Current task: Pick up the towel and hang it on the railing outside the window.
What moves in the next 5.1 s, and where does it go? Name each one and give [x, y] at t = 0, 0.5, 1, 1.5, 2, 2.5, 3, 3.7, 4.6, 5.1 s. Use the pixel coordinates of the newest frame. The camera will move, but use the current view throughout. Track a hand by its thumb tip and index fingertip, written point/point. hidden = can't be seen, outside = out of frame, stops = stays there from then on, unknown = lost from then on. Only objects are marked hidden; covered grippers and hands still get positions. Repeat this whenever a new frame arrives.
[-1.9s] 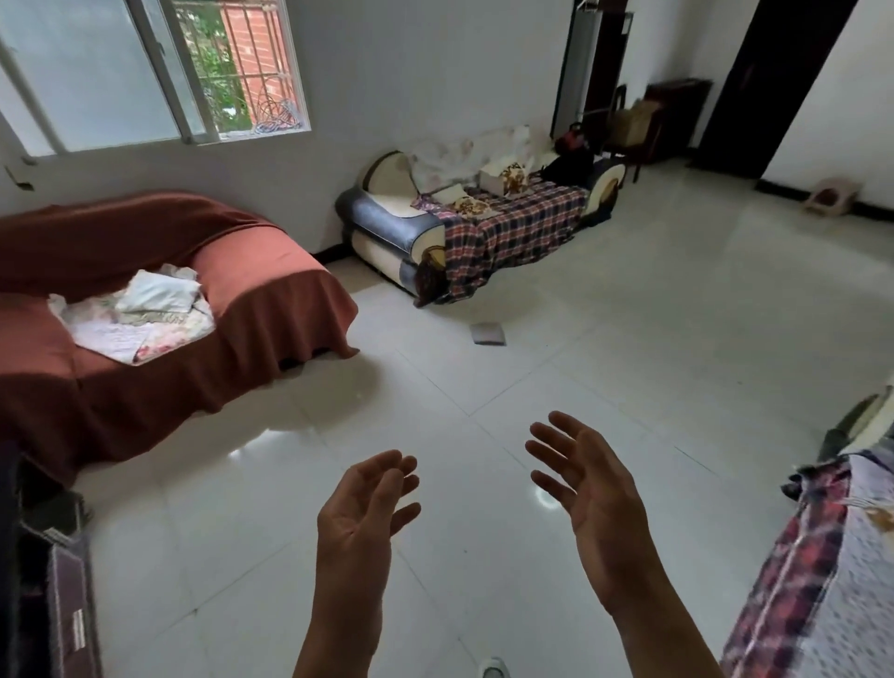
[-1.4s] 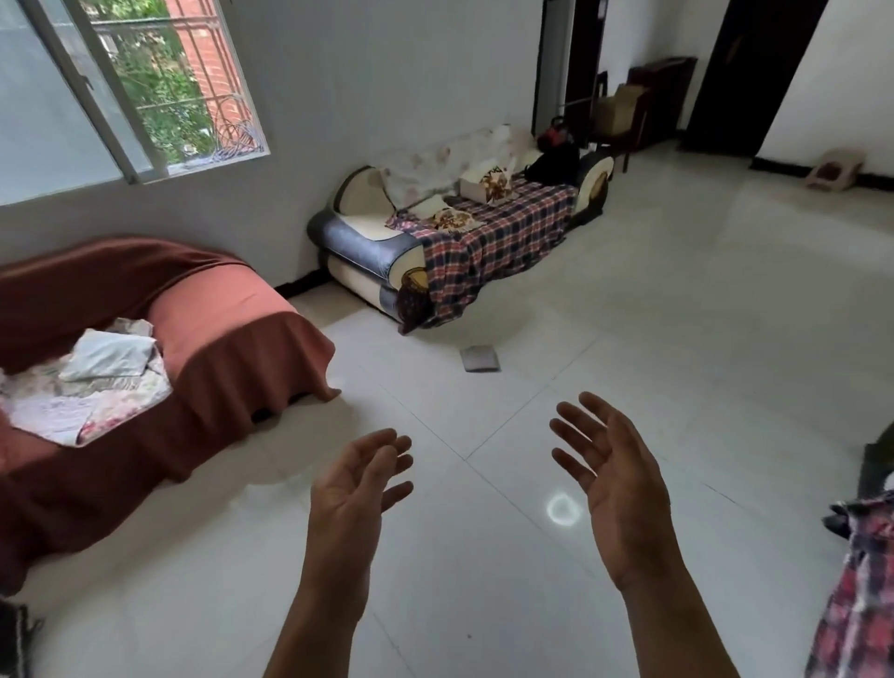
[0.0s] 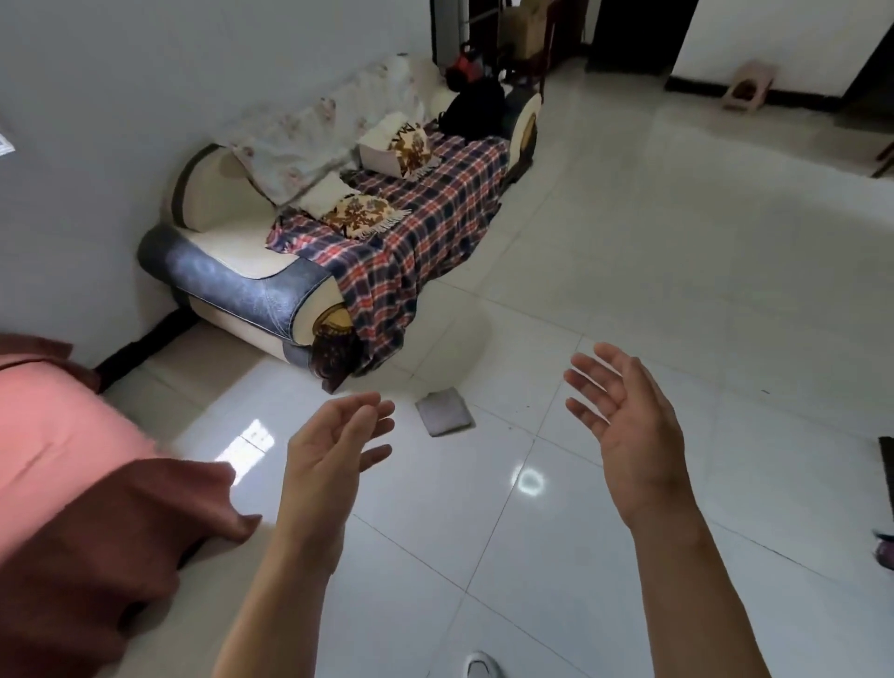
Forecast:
left hand: [363, 411]/[381, 400] [319, 292]/[330, 288] [357, 280]/[366, 276] [461, 252]/[465, 251] [445, 333]/[447, 331] [440, 388]/[439, 387] [445, 396]/[440, 393] [444, 398]/[438, 384] [440, 399]/[440, 399] [437, 407]/[435, 407]
right hand: [629, 362]/[594, 348] [480, 269]/[466, 269] [468, 250]/[455, 252] [545, 223]/[533, 224] [486, 308]/[478, 309] [458, 367]/[457, 370] [449, 391]/[455, 381] [449, 393]/[448, 392] stops

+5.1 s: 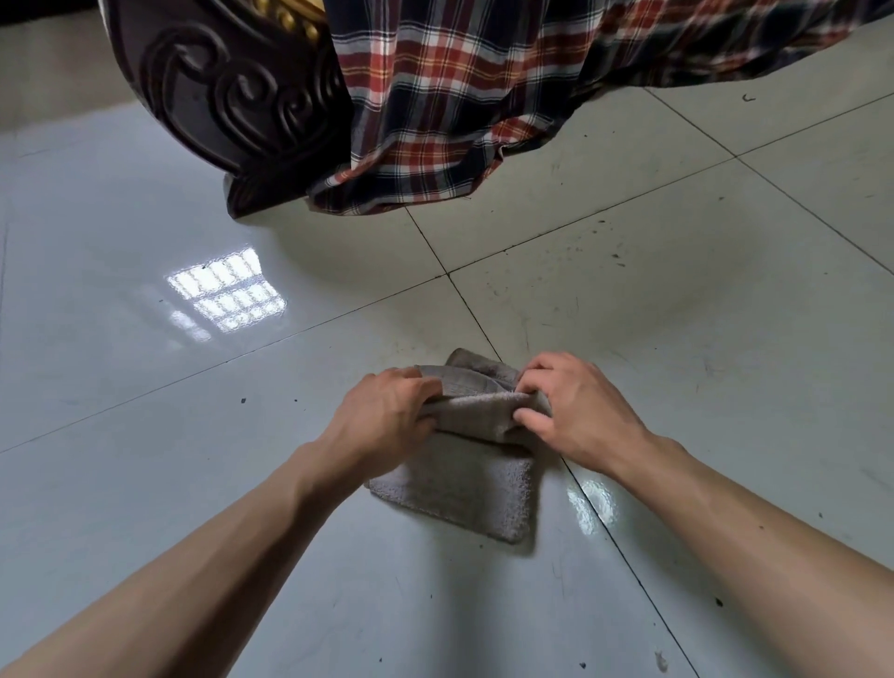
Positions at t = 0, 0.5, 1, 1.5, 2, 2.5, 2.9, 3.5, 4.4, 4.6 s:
gray-brown towel: [457, 450] [505, 360] [528, 324] [489, 411] [521, 451] [469, 428] [507, 399] [547, 346] hidden hidden
left hand: [434, 412]/[430, 407] [474, 359]/[458, 354] [468, 361]/[470, 358] [461, 350]/[454, 347] [465, 325]/[452, 329] [525, 271]/[525, 266] [503, 309]/[498, 285] [425, 236]/[453, 209] unknown
right hand: [512, 411]/[518, 400] [524, 356]/[532, 375] [516, 382]/[515, 375] [513, 350]/[516, 356] [535, 326]/[536, 342] [477, 308]/[503, 297] [516, 245]/[526, 267] [652, 161]/[653, 174] unknown

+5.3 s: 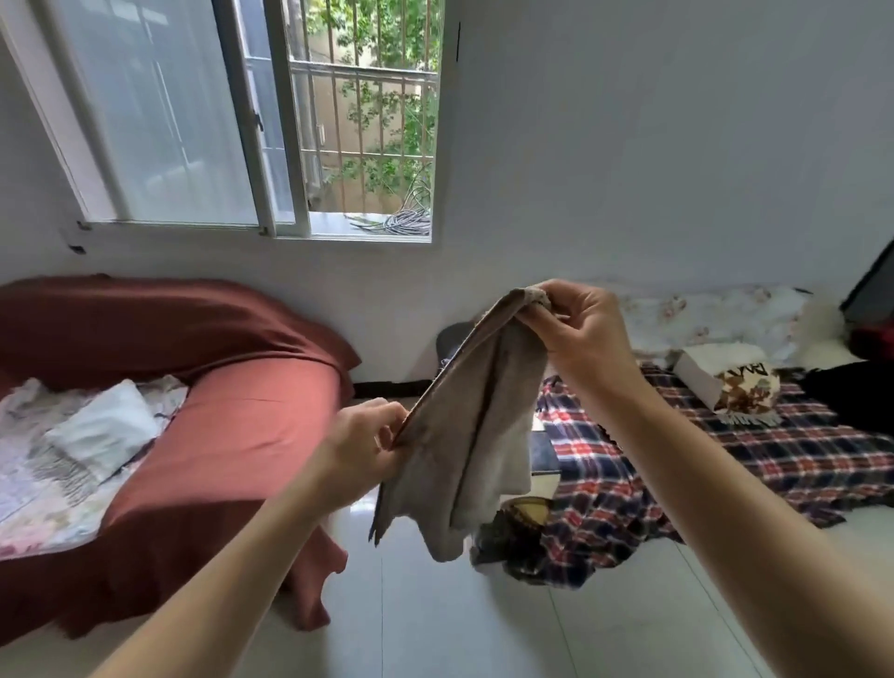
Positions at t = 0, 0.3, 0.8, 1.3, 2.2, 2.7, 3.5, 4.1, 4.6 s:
gray-brown towel: [465, 426] [431, 349] [412, 222] [370, 170] [366, 92] [360, 71] [367, 68] [372, 89] [372, 89]
left hand: [408, 449]/[402, 446] [356, 366]/[362, 363] [347, 220]/[353, 216] [323, 134]/[327, 132] [328, 54]/[331, 53] [327, 29]/[329, 27] [337, 24]/[333, 24] [347, 63]/[346, 60] [354, 53]/[353, 54]
right hand: [512, 301]/[507, 314] [467, 238]/[464, 243] [455, 158]/[455, 163] [421, 115]/[421, 129] [409, 65]/[406, 65] [402, 33]/[403, 35] [399, 14]/[402, 17] [390, 59]/[396, 58] [381, 40]/[385, 45]

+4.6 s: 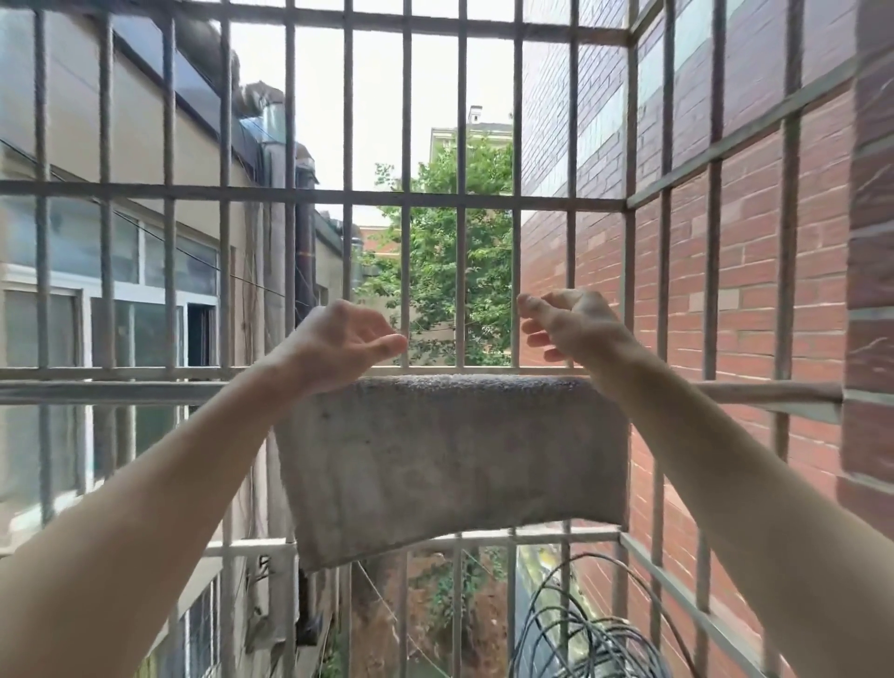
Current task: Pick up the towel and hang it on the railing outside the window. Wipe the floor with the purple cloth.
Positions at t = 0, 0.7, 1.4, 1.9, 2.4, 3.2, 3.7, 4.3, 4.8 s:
left hand: [406, 346]/[401, 351] [342, 365]/[381, 372] unknown
right hand: [516, 295]/[522, 311] [651, 358]/[581, 365] unknown

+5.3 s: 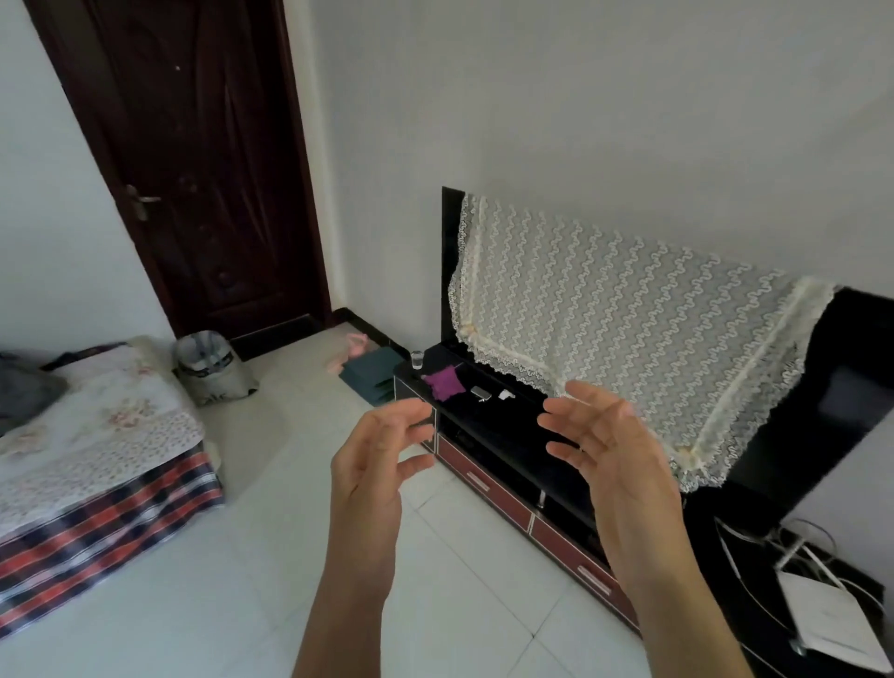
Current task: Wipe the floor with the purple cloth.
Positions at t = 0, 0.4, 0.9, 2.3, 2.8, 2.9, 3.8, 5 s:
purple cloth: [444, 382] [444, 382] [444, 382] [444, 382] [443, 381] [443, 382] [432, 359] [251, 302]
left hand: [397, 412]/[432, 409] [378, 307]/[400, 313] [413, 250]/[424, 257] [425, 350]/[428, 350] [433, 370]/[430, 367] [432, 371]/[429, 368] [419, 358]/[419, 354] [225, 309]/[226, 297]
right hand: [623, 403]/[569, 390] [515, 296]/[489, 298] [497, 252]/[480, 250] [448, 342]/[445, 338] [443, 366]/[449, 359] [444, 368]/[449, 361] [441, 351]/[438, 348] [250, 282]/[245, 277]

